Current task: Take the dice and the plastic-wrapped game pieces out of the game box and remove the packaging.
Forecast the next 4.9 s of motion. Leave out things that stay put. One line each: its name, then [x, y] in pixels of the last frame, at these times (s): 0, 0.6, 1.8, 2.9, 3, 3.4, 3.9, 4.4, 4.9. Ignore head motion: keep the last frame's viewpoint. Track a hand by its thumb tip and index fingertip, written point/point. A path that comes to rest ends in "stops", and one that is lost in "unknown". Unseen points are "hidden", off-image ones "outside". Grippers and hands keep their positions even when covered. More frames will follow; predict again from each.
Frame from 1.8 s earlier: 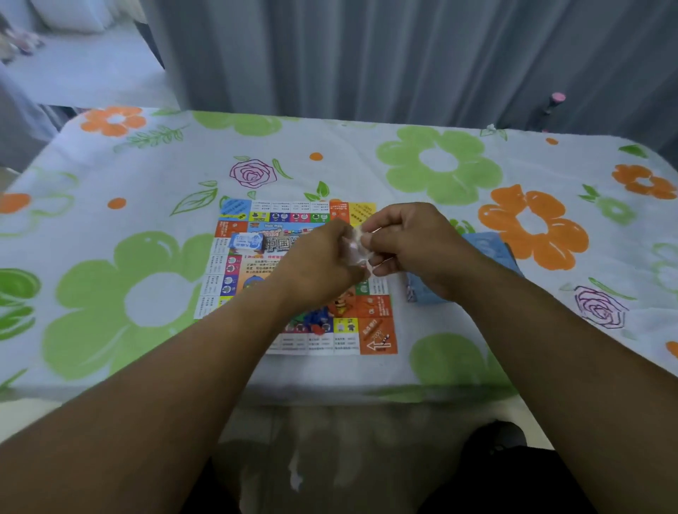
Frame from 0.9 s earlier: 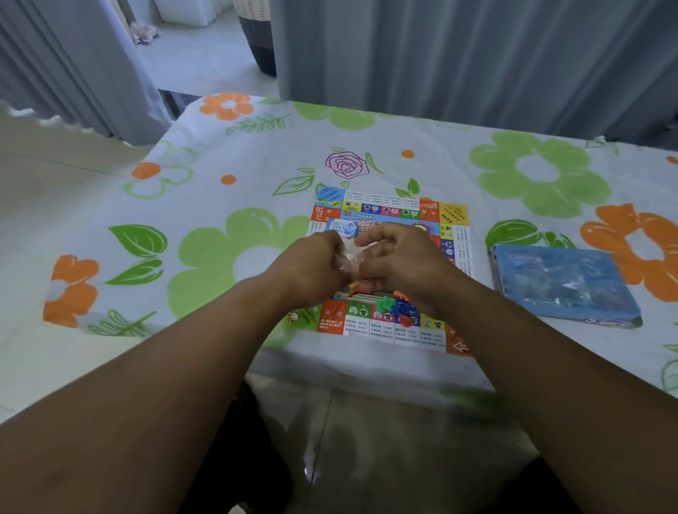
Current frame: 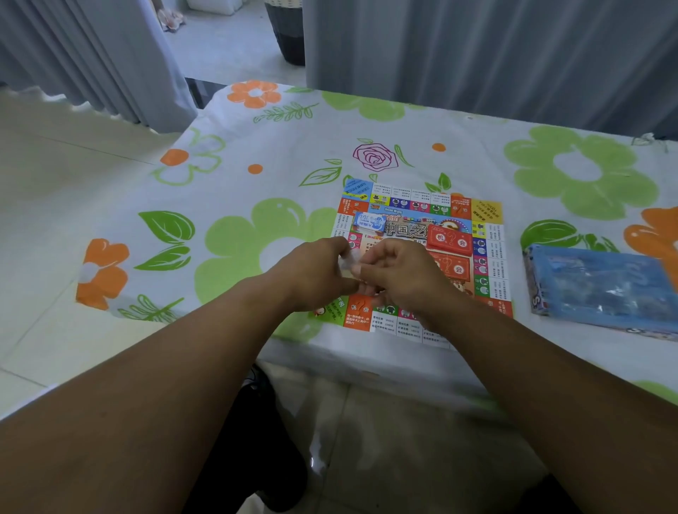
small clear plastic bag: [350, 265] [347, 277] hidden [359, 261] [360, 265] [361, 266] [363, 245] [368, 204] [361, 218]
left hand: [362, 284]/[350, 264] [348, 285]/[341, 262] [347, 273]/[339, 250] [346, 277]/[349, 239] [353, 274]/[351, 240] [359, 271]/[352, 246] [374, 261]/[352, 244] [374, 178]/[392, 194] [377, 201]/[390, 202]
right hand: [353, 271]/[363, 267] [371, 265]/[367, 274] [425, 282]/[408, 260] [399, 308]/[382, 277] [397, 303]/[383, 278] [395, 292]/[379, 278] [400, 272]/[386, 268] [390, 294]/[379, 281] [379, 288]/[374, 273]

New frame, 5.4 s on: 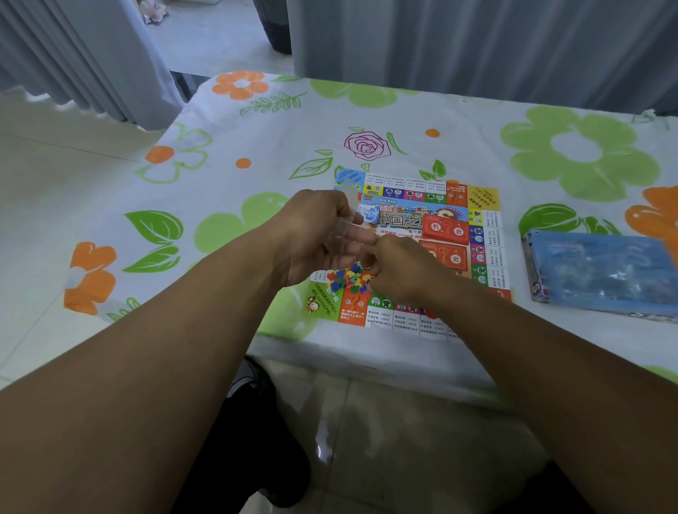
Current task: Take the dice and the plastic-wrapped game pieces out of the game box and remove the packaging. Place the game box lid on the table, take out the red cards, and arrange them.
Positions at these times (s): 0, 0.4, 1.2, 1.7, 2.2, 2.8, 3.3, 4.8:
small clear plastic bag: [344, 231] [369, 222] [472, 238] [624, 242] [669, 258] [669, 258] hidden hidden
blue plastic tray: [604, 271] [604, 271] [604, 271] [604, 271] [604, 271] [637, 268] outside outside
cardboard game box: [606, 308] [606, 308] [606, 308] [606, 308] [606, 308] [606, 308] [606, 308] [582, 279]
left hand: [342, 216]/[361, 222] [355, 236]/[360, 242] [417, 238]/[427, 233] [542, 247]/[527, 242] [567, 266]/[532, 259] [567, 253]/[545, 254] [672, 247]/[642, 262] [665, 343]/[663, 255]
right hand: [376, 282]/[366, 270] [383, 237]/[379, 242] [467, 227]/[467, 237] [615, 236]/[622, 236] [584, 257]/[610, 239] [671, 234]/outside outside outside

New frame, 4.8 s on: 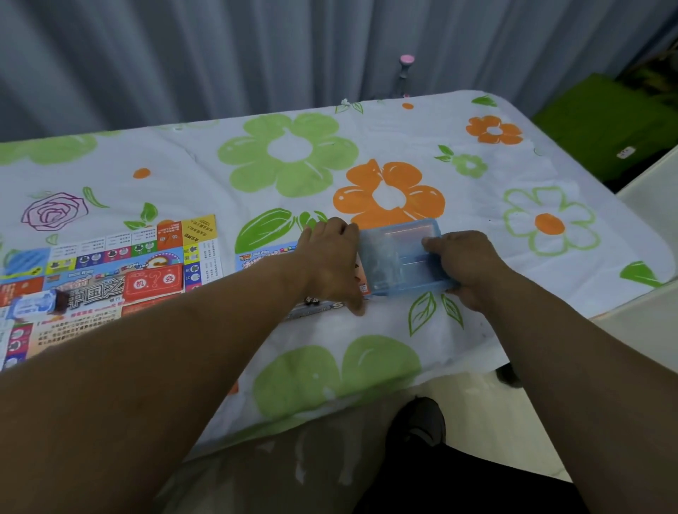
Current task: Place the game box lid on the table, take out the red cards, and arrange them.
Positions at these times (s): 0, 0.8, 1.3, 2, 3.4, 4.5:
cardboard game box: [302, 278] [318, 276] [320, 276] [315, 275] [322, 249] [339, 247]
left hand: [365, 313]/[352, 232] [374, 312]/[364, 225] [374, 303]/[355, 199] [375, 302]/[358, 226] [284, 251]/[268, 248] [35, 293]/[23, 300]
right hand: [424, 240]/[426, 252] [388, 271]/[375, 270] [381, 282]/[384, 262] [377, 262]/[379, 262] [373, 253]/[371, 249] [168, 288]/[174, 277]

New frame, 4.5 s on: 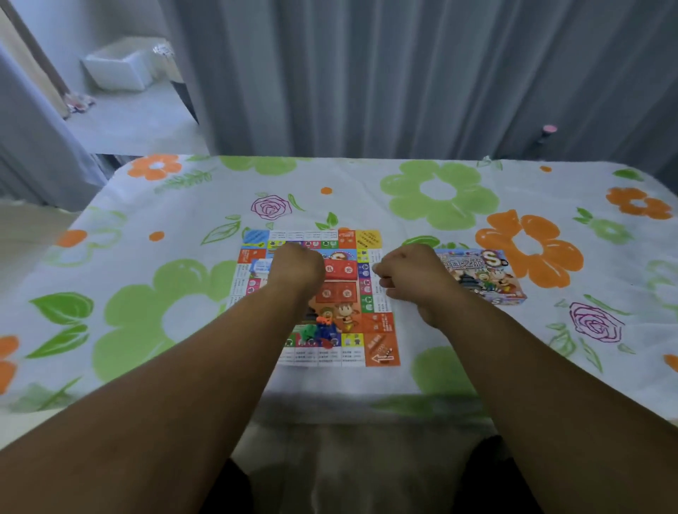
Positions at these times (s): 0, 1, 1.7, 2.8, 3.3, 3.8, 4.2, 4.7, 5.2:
stack of red cards: [339, 269] [339, 269] [338, 264] [314, 290] [307, 292] [310, 287] [312, 286] [298, 282] [303, 283]
red card: hidden hidden hidden [334, 274] [343, 290] [340, 289] [340, 289] hidden hidden
red card: hidden hidden hidden hidden hidden [318, 277] [322, 276] [342, 288] [340, 290]
left hand: [303, 255]/[310, 257] [325, 265]/[325, 258] [320, 264]/[323, 259] [297, 288]/[300, 282] [293, 287]/[293, 288] [299, 271]/[298, 277] [304, 269]/[300, 277] [289, 267]/[287, 275] [296, 272]/[295, 272]
right hand: [375, 272]/[382, 265] [354, 266]/[359, 264] [351, 261]/[351, 258] [346, 274]/[352, 277] [348, 286]/[357, 283] [345, 277]/[338, 273] [343, 280]/[333, 276] [351, 279]/[356, 278] [334, 283]/[315, 270]

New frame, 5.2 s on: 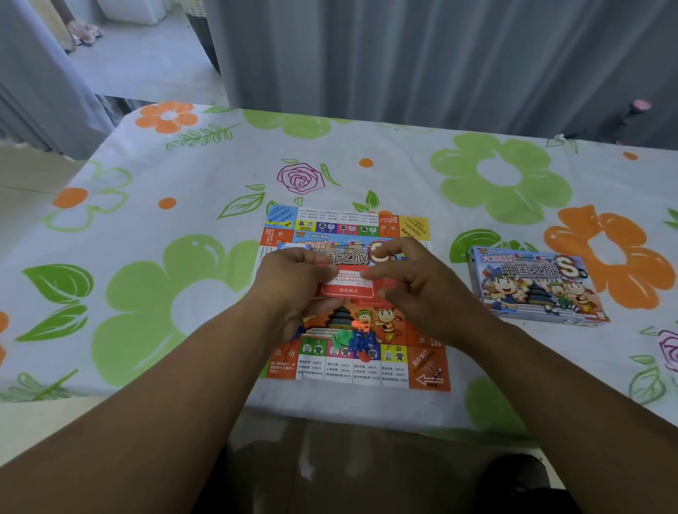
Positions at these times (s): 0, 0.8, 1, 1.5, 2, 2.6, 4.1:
stack of red cards: [343, 283] [328, 266] [331, 268] [341, 260] [327, 255] [341, 261] [331, 253]
red card: hidden [387, 276] [386, 291] [375, 298] hidden hidden hidden
red card: hidden hidden hidden [351, 279] [386, 288] [375, 297] hidden
left hand: [336, 269]/[334, 268] [309, 257]/[312, 250] [311, 261]/[314, 250] [331, 267]/[328, 248] [307, 259]/[309, 243] [330, 270]/[327, 247] [315, 262]/[312, 238]
right hand: [381, 286]/[360, 270] [406, 272]/[406, 266] [401, 283]/[406, 279] [370, 262]/[380, 282] [402, 282]/[407, 283] [376, 281]/[364, 259] [401, 273]/[403, 277]

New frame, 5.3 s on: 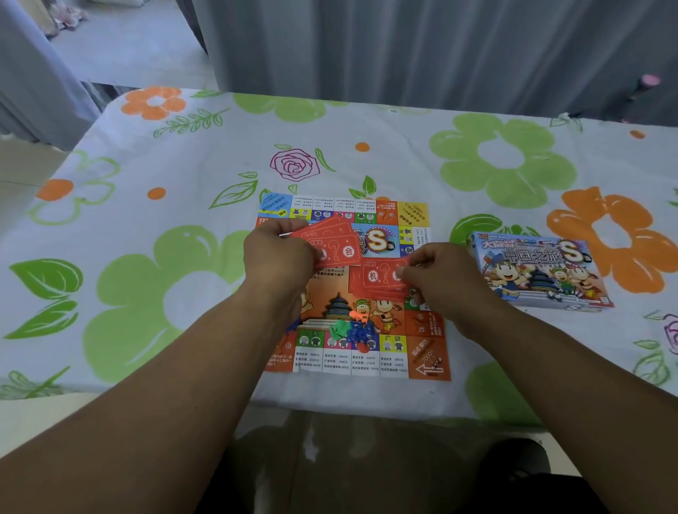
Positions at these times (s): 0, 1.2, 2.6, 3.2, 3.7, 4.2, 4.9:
stack of red cards: [331, 243] [334, 239] [336, 235] [344, 234] [333, 233] [359, 266] [385, 282]
red card: hidden hidden hidden [354, 252] [377, 259] [386, 284] hidden
left hand: [322, 255]/[310, 227] [318, 250]/[310, 221] [322, 243]/[321, 224] [345, 246]/[330, 223] [317, 233]/[314, 223] [342, 265]/[350, 251] [363, 285]/[368, 252]
right hand: [397, 264]/[403, 265] [391, 276]/[404, 281] [384, 269]/[391, 274] [378, 265]/[367, 251] [397, 254]/[402, 255] [404, 267]/[414, 262] [388, 280]/[402, 268]

